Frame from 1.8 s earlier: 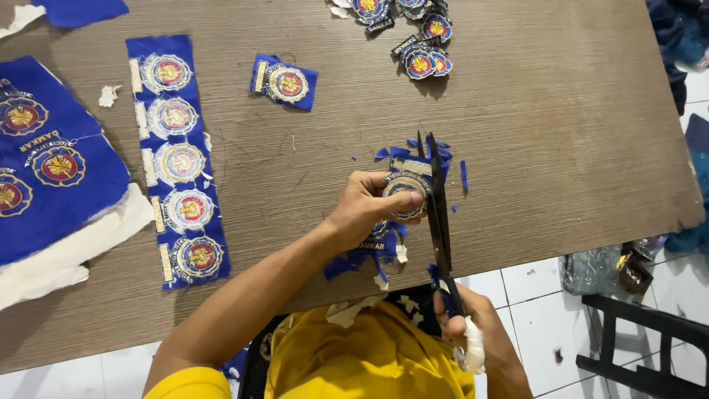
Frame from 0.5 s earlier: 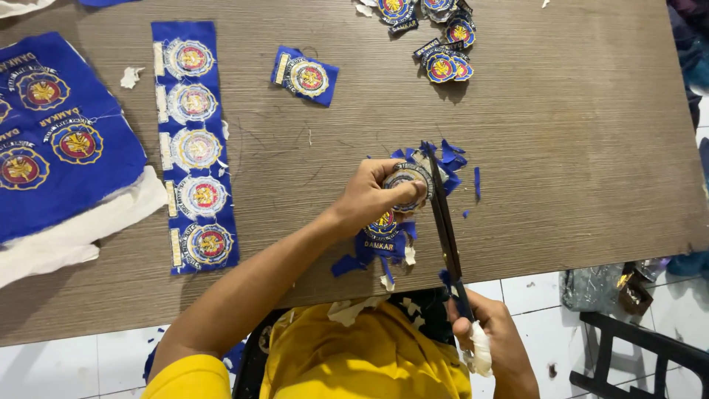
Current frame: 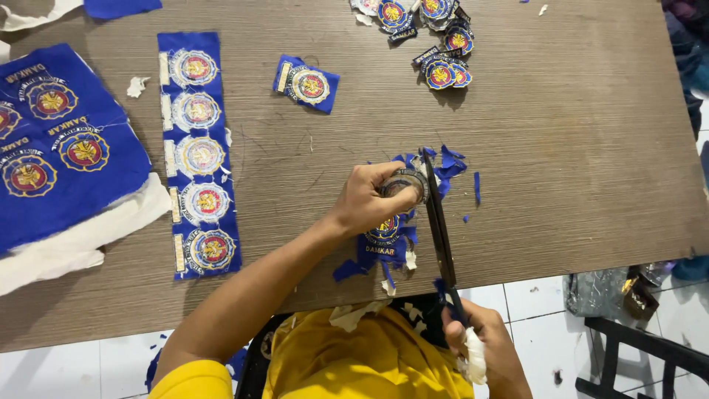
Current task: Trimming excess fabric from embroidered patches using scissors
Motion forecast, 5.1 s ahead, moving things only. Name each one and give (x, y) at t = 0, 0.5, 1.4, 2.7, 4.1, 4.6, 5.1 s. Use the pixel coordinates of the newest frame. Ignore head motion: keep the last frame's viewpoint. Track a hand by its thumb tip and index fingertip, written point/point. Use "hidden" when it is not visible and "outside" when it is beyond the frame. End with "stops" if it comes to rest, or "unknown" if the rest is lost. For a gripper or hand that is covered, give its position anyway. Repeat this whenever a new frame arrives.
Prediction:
large black scissors: (444, 257) (443, 256) (440, 256) (441, 247) (462, 245) (458, 249) (450, 280)
embroidered DAMKAR patch: (407, 187) (414, 200) (410, 202) (410, 202) (414, 182) (421, 179) (405, 174)
left hand: (412, 191)/(389, 198) (424, 189)/(419, 176) (420, 182)/(417, 160) (424, 184)/(415, 162) (417, 176)/(405, 152) (427, 196)/(418, 161) (418, 180)/(410, 184)
right hand: (451, 319)/(452, 336) (440, 318)/(441, 330) (452, 340)/(426, 315) (442, 317)/(437, 318) (455, 295)/(452, 314) (453, 304)/(449, 318) (469, 342)/(437, 332)

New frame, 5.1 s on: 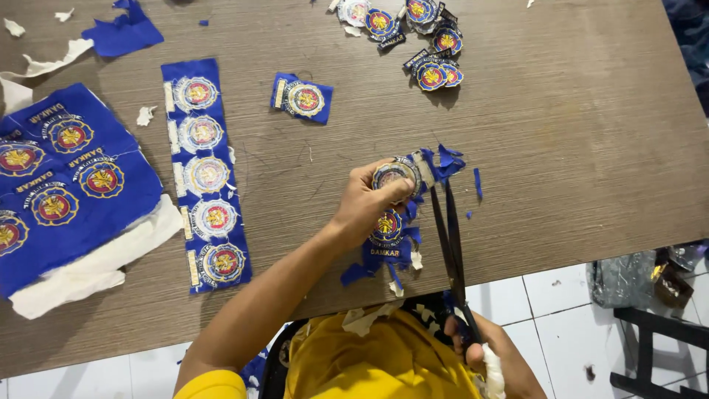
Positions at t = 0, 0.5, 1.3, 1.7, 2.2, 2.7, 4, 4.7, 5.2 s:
large black scissors: (455, 279) (452, 272) (449, 261) (448, 262) (447, 260) (448, 259) (469, 259) (451, 263) (446, 258)
left hand: (412, 183)/(404, 187) (422, 187)/(407, 194) (427, 197)/(417, 200) (426, 198)/(414, 199) (424, 198)/(416, 198) (425, 196)/(412, 199) (409, 188)/(414, 168) (419, 200)/(407, 168) (419, 204)/(400, 169)
right hand: (477, 340)/(447, 332) (448, 337)/(451, 333) (461, 324)/(453, 329) (465, 329)/(456, 330) (458, 324)/(460, 336) (453, 321)/(459, 334) (476, 326)/(465, 326) (450, 328)/(458, 330) (451, 322)/(453, 323)

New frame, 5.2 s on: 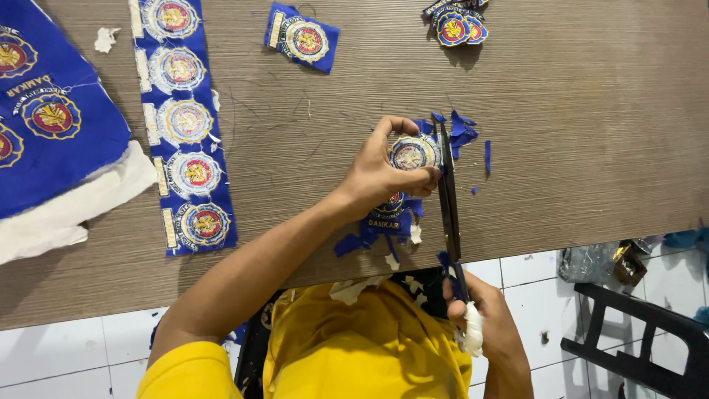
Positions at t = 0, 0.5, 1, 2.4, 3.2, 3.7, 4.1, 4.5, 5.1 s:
large black scissors: (452, 235) (452, 235) (454, 234) (454, 235) (458, 230) (459, 230) (481, 221) (512, 188) (552, 168)
embroidered DAMKAR patch: (414, 154) (412, 154) (411, 153) (417, 159) (423, 158) (422, 160) (430, 161) (448, 181) (474, 236)
left hand: (434, 177)/(416, 135) (427, 177)/(416, 135) (426, 177)/(416, 136) (427, 158)/(427, 141) (427, 150)/(424, 135) (426, 151)/(425, 137) (423, 138)/(429, 140) (442, 167)/(435, 164) (422, 144)/(430, 116)
right hand: (453, 303)/(451, 301) (455, 302)/(455, 304) (447, 296)/(458, 305) (460, 305)/(457, 309) (463, 308)/(451, 300) (444, 293)/(455, 291) (480, 290)/(454, 284) (473, 266)/(457, 255) (484, 243)/(477, 251)

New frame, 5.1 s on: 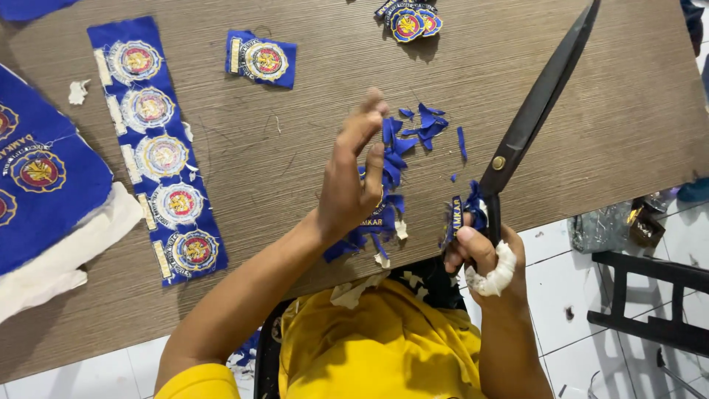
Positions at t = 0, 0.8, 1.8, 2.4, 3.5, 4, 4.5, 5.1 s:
large black scissors: (515, 144) (495, 186) (443, 221) (443, 219) (440, 221) (457, 219) (469, 210) (473, 210)
embroidered DAMKAR patch: (452, 222) (412, 157) (398, 160) (397, 162) (390, 161) (394, 154) (388, 157) (392, 164)
left hand: (378, 141)/(379, 114) (410, 172)/(405, 145) (403, 170)/(403, 164) (405, 173)/(403, 169) (397, 160)/(393, 172) (397, 155)/(403, 136) (397, 160)/(393, 117) (402, 160)/(410, 142)
right hand: (461, 228)/(458, 236) (482, 287)/(468, 266) (456, 292)/(450, 291) (453, 286)/(449, 290) (442, 288)/(450, 299) (471, 292)/(437, 282) (454, 284)/(468, 274) (457, 281)/(456, 273)

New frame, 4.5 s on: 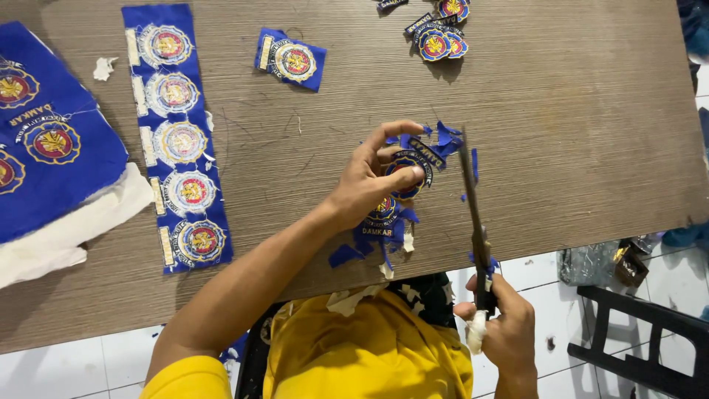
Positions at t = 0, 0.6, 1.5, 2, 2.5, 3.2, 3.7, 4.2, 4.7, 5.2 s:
large black scissors: (477, 231) (482, 231) (573, 151) (580, 160) (575, 168) (589, 180) (589, 192) (586, 176) (564, 167) (577, 186)
embroidered DAMKAR patch: (411, 170) (413, 177) (434, 215) (437, 209) (439, 200) (452, 206) (448, 212) (452, 214) (442, 212) (434, 215)
left hand: (420, 173)/(420, 132) (425, 175)/(433, 158) (444, 212)/(451, 198) (444, 219)/(449, 203) (434, 202)/(437, 199) (445, 211)/(450, 198) (446, 206)/(444, 146) (449, 208)/(461, 194) (443, 207)/(448, 192) (443, 196)/(450, 187)
right hand: (457, 302)/(471, 293) (461, 299)/(460, 291) (461, 214)/(477, 220) (458, 212)/(481, 217) (456, 208)/(475, 217) (461, 213)/(483, 221) (458, 214)/(481, 227) (458, 211)/(478, 219) (438, 216)/(454, 222) (439, 210)/(461, 221)

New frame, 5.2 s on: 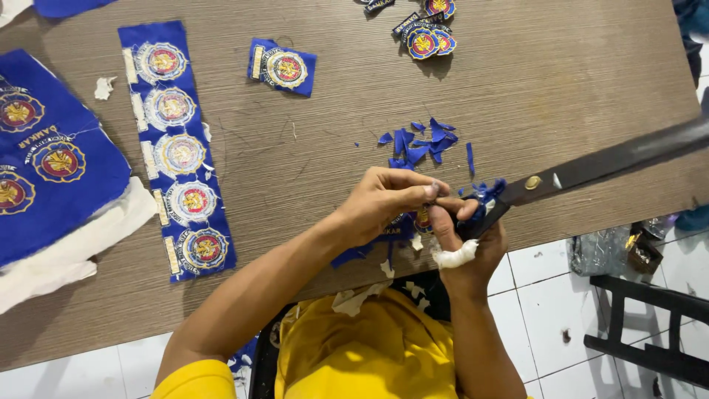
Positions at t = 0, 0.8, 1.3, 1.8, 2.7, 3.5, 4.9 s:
large black scissors: (567, 174) (583, 170) (519, 165) (458, 213) (471, 214) (511, 180) (512, 140)
embroidered DAMKAR patch: (428, 212) (436, 209) (419, 181) (399, 172) (403, 185) (421, 196) (423, 212)
left hand: (436, 192)/(442, 182) (439, 202)/(446, 180) (420, 175)/(415, 166) (399, 164)/(401, 151) (401, 169)/(407, 166) (424, 187)/(420, 131) (421, 211)/(419, 203)
right hand: (432, 206)/(455, 216) (451, 199)/(475, 209) (463, 233)/(471, 233) (444, 276)/(491, 279) (455, 272)/(509, 278) (468, 256)/(474, 247) (441, 212)/(458, 217)

